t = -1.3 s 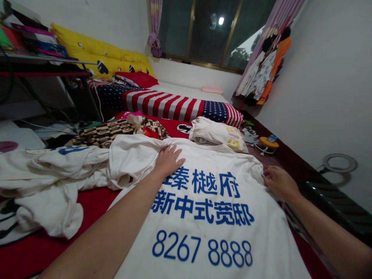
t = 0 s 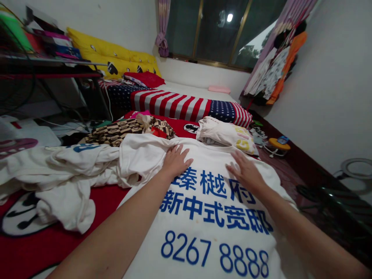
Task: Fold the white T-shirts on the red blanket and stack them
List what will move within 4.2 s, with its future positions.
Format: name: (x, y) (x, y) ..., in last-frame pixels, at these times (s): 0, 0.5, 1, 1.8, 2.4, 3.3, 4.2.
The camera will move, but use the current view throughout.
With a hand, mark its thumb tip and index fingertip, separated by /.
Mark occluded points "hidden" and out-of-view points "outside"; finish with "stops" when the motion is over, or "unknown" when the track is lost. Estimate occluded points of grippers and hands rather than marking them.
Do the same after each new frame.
white T-shirt with blue lettering and phone number: (210, 213) (212, 213) (210, 213) (208, 251) (211, 261) (213, 264) (206, 253)
left hand: (192, 159)/(188, 149) (191, 158)/(186, 148) (191, 158)/(186, 148) (165, 208)/(170, 186) (116, 243)/(125, 222) (112, 231)/(115, 229) (140, 157)/(138, 150)
right hand: (229, 166)/(231, 154) (222, 173)/(221, 163) (222, 173)/(221, 163) (278, 239)/(268, 224) outside outside (218, 230)/(213, 231)

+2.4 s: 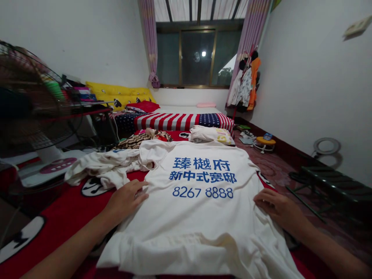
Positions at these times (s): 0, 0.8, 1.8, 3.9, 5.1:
white T-shirt with blue lettering and phone number: (201, 195) (202, 196) (200, 198) (211, 191) (208, 178)
left hand: (147, 193)/(149, 186) (144, 188)/(144, 189) (153, 151)/(151, 147) (217, 230)/(221, 234) (201, 168)/(194, 159)
right hand: (258, 201)/(255, 203) (268, 210)/(274, 214) (204, 182)/(202, 183) unknown

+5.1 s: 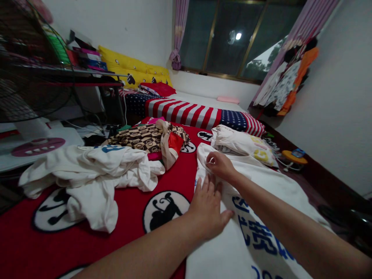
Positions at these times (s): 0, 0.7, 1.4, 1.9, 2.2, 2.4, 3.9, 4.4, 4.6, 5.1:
white T-shirt with blue lettering and phone number: (244, 229) (239, 222) (251, 229) (248, 226) (250, 229) (248, 229) (252, 255) outside outside outside
left hand: (237, 211)/(221, 183) (237, 210)/(223, 182) (236, 211)/(225, 184) (237, 210)/(225, 184) (237, 211)/(225, 185) (236, 211)/(224, 185) (232, 210)/(220, 184) (224, 193)/(216, 172) (226, 200)/(222, 174) (228, 205)/(226, 197)
right hand: (208, 163)/(208, 161) (208, 148)/(206, 147) (230, 177)/(234, 178) (243, 166)/(243, 164) (217, 168)/(217, 158) (211, 161)/(213, 154) (343, 213)/(335, 208) (279, 232)/(267, 220) outside/(322, 261) outside

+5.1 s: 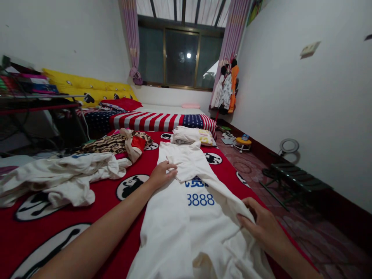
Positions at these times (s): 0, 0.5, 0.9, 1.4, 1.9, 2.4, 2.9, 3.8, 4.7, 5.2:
white T-shirt with blue lettering and phone number: (195, 205) (192, 206) (181, 190) (185, 185) (186, 183) (185, 183) (187, 182) (186, 190) (187, 191) (189, 189)
left hand: (176, 171)/(177, 168) (177, 152)/(177, 149) (165, 155)/(168, 152) (169, 159)/(172, 155) (171, 158)/(175, 153) (172, 159)/(173, 149) (173, 161)/(173, 149) (178, 164)/(178, 159) stops
right hand: (238, 214)/(238, 211) (236, 218)/(235, 205) (191, 221)/(187, 217) (198, 145)/(198, 141) (206, 144)/(206, 146) (190, 149)/(191, 147) (192, 145)/(192, 145) (204, 155)/(207, 159) (207, 159)/(209, 162) (207, 151)/(209, 153)

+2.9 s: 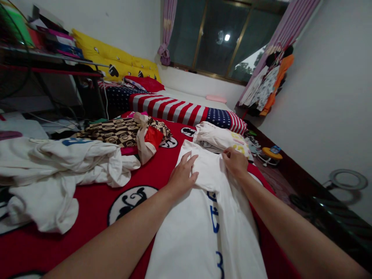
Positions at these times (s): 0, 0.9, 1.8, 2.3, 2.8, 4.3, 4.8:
white T-shirt with blue lettering and phone number: (208, 209) (207, 225) (207, 224) (209, 219) (208, 215) outside (219, 257)
left hand: (195, 174)/(198, 157) (201, 181)/(202, 173) (201, 181)/(202, 173) (201, 182)/(202, 173) (202, 181)/(202, 173) outside unknown
right hand: (223, 154)/(222, 154) (242, 178)/(244, 184) (242, 181)/(243, 185) (242, 168)/(243, 170) (241, 164)/(246, 168) outside unknown

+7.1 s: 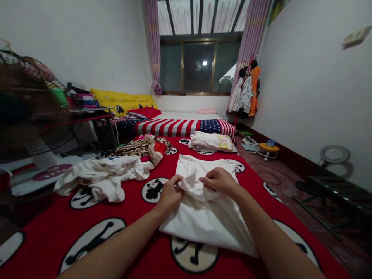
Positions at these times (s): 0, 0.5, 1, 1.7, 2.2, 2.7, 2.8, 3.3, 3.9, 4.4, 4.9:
white T-shirt with blue lettering and phone number: (206, 209) (206, 211) (205, 208) (205, 204) (205, 202) (206, 203) (206, 205) (205, 201) (205, 202) (207, 199) (207, 205)
left hand: (184, 191)/(186, 183) (185, 190)/(185, 186) (186, 191)/(188, 185) (181, 176)/(178, 171) (182, 170)/(179, 163) (216, 167)/(212, 158) (213, 158)/(209, 164) (213, 144)/(209, 150) (182, 160)/(177, 169) (188, 164)/(184, 153) (188, 165)/(186, 157)
right hand: (201, 180)/(206, 187) (196, 195)/(196, 193) (199, 178)/(202, 179) (218, 162)/(221, 154) (230, 164)/(230, 164) (231, 157)/(231, 155) (228, 157)/(229, 154) (214, 164)/(211, 169) (224, 173)/(227, 161) (231, 169)/(230, 160) (228, 169)/(231, 165)

